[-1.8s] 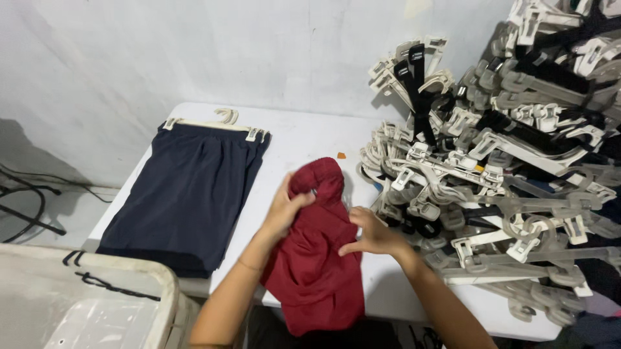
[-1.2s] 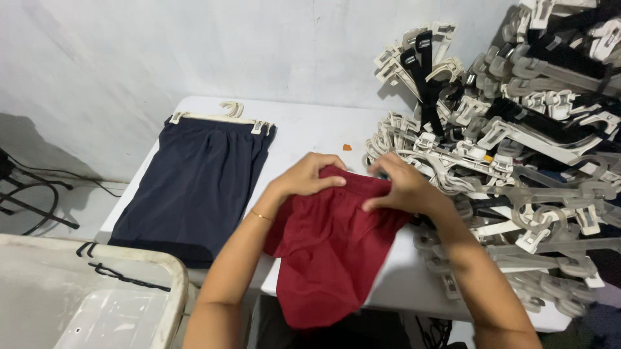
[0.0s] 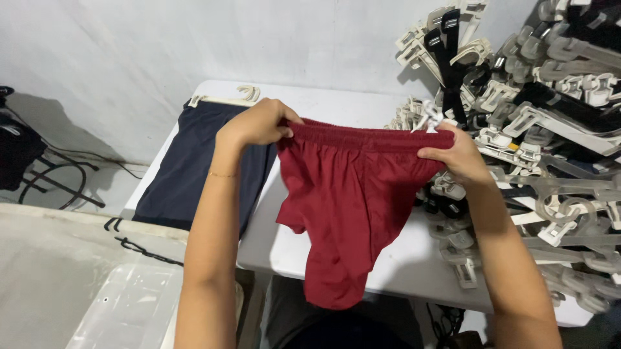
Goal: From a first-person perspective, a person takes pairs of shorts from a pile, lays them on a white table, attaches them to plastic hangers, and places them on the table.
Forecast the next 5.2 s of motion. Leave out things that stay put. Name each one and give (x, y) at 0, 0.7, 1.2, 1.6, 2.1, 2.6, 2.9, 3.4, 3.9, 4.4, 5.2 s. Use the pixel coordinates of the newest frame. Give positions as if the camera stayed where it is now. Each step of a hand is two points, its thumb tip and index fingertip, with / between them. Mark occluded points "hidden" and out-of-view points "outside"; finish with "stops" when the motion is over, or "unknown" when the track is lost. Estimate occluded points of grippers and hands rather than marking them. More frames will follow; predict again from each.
red shorts: (349, 199) (338, 216) (338, 210) (337, 193) (336, 186) (335, 183) (334, 184) (336, 206) (336, 204) (338, 214) (339, 208)
left hand: (295, 144)/(306, 136) (286, 140)/(287, 125) (308, 286)/(308, 236) (296, 182)/(294, 181) (314, 236)/(313, 229) (328, 244)/(319, 214) (320, 237)/(315, 227) (313, 270)/(302, 242) (285, 263)/(277, 243) (302, 175)/(285, 165) (299, 163)/(297, 149)
right hand: (413, 161)/(426, 133) (374, 152)/(386, 145) (372, 285)/(355, 257) (379, 172)/(370, 167) (362, 244)/(362, 241) (352, 234)/(349, 202) (358, 218)/(348, 199) (370, 272)/(375, 249) (405, 248)/(399, 239) (370, 183)/(374, 184) (379, 152)/(380, 151)

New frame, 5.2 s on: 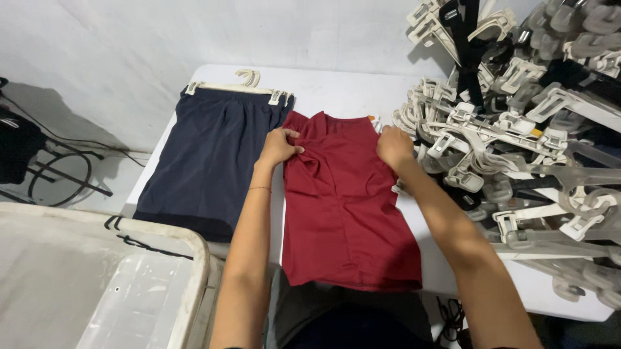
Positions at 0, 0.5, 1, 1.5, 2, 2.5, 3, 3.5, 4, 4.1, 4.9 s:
left hand: (303, 155)/(300, 140) (362, 197)/(361, 186) (383, 273)/(391, 253) (295, 203)/(288, 201) (278, 207)/(263, 204) (329, 158)/(324, 153) (398, 137)/(390, 127) (378, 118)/(371, 105) (311, 122)/(302, 119) (315, 121)/(306, 120) (281, 143)/(296, 135)
right hand: (388, 142)/(390, 140) (381, 138)/(382, 134) (358, 175)/(357, 159) (395, 216)/(393, 211) (410, 229)/(410, 217) (375, 218)/(379, 209) (389, 244)/(393, 246) (395, 227)/(401, 227) (360, 120)/(357, 117) (358, 118)/(356, 118) (406, 181)/(403, 179)

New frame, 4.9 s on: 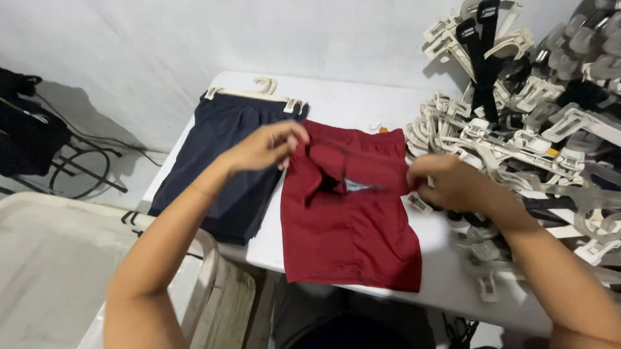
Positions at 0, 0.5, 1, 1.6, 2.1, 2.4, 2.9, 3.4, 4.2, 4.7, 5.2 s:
left hand: (294, 149)/(309, 142) (302, 290)/(303, 272) (304, 214)/(291, 213) (298, 219)/(285, 214) (288, 225)/(274, 217) (312, 177)/(308, 166) (360, 192)/(365, 181) (398, 205)/(395, 179) (356, 177)/(346, 160) (489, 224)/(505, 204) (514, 223)/(516, 202)
right hand: (416, 193)/(414, 191) (417, 293)/(406, 282) (300, 151)/(313, 150) (305, 142)/(300, 136) (283, 135)/(285, 134) (360, 137)/(358, 134) (380, 182)/(383, 179) (412, 294)/(411, 290) (371, 281)/(365, 252) outside/(607, 199) outside

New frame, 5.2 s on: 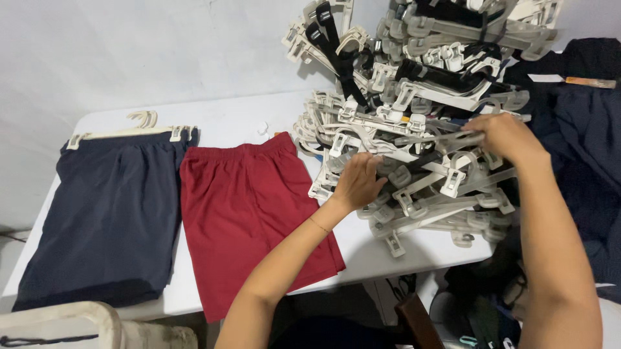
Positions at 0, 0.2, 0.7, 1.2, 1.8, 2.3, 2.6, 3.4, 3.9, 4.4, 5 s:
red shorts: (254, 218) (254, 218) (254, 218) (254, 218) (250, 223) (245, 231) stops
translucent clip hanger: (456, 139) (465, 119) (316, 187) (241, 162) (240, 155) (234, 163) (236, 163) (239, 166) (241, 166) (243, 164) (239, 143)
left hand: (386, 186)/(380, 169) (385, 186)/(380, 173) (305, 169)/(311, 154) (241, 164)/(234, 159) (182, 149)/(177, 154) (182, 185)/(184, 164) (189, 182)/(188, 166) (199, 183)/(190, 167) stops
right hand: (498, 147)/(466, 136) (519, 132)/(490, 117) (309, 178)/(299, 179) (192, 163)/(194, 149) (193, 161)/(202, 156) (190, 178)/(191, 166) (193, 179)/(195, 167) (197, 173)/(198, 166) (198, 169)/(202, 165) (198, 164)/(196, 161) (194, 150)/(191, 146)

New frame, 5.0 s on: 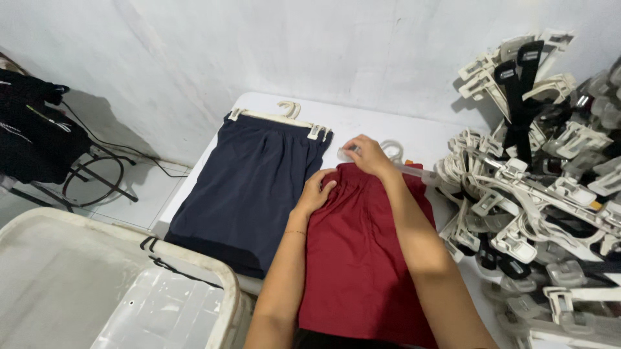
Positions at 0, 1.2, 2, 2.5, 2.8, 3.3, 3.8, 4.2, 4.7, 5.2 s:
red shorts: (364, 250) (370, 250) (370, 250) (370, 250) (370, 250) (377, 247) stops
translucent clip hanger: (391, 165) (354, 198) (330, 199) (332, 201) (334, 188) (366, 118) (392, 111) (390, 110) (385, 137) (384, 143)
left hand: (337, 186)/(338, 173) (338, 182)/(338, 179) (370, 210)/(365, 199) (374, 211)/(368, 202) (374, 191)/(370, 182) (409, 175)/(405, 172) (414, 177)/(419, 162) (411, 188)/(407, 177) (421, 185)/(411, 182) (412, 178)/(401, 174)
right hand: (345, 158)/(343, 153) (380, 195)/(383, 179) (372, 200)/(373, 191) (373, 216)/(370, 196) (378, 187)/(375, 182) (401, 144)/(405, 139) (424, 142)/(427, 143) (422, 146)/(428, 146) (420, 160)/(423, 157) (420, 160)/(422, 158)

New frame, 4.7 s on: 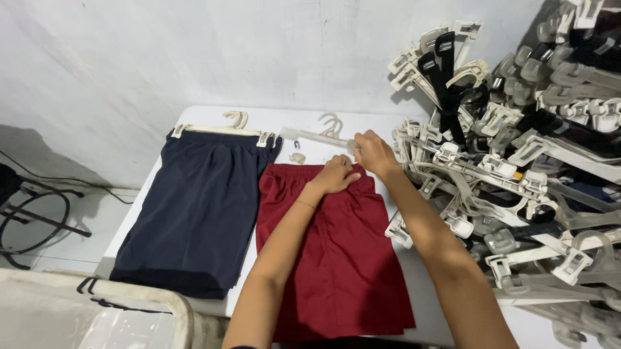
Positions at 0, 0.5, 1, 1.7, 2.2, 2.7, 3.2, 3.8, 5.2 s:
translucent clip hanger: (322, 139) (322, 145) (316, 155) stops
left hand: (362, 181)/(355, 179) (354, 175)/(345, 172) (352, 171)/(345, 163) (348, 166)/(346, 150) (346, 166)/(350, 153) (347, 170)/(347, 160) (348, 167)/(345, 161) (349, 165)/(344, 160) (356, 176)/(364, 156)
right hand: (358, 156)/(360, 153) (358, 157)/(359, 155) (357, 163)/(358, 161) (353, 173)/(368, 158) (357, 169)/(368, 162) (360, 167)/(368, 164) (358, 164)/(373, 160) (360, 167)/(372, 157) (358, 166)/(364, 159)

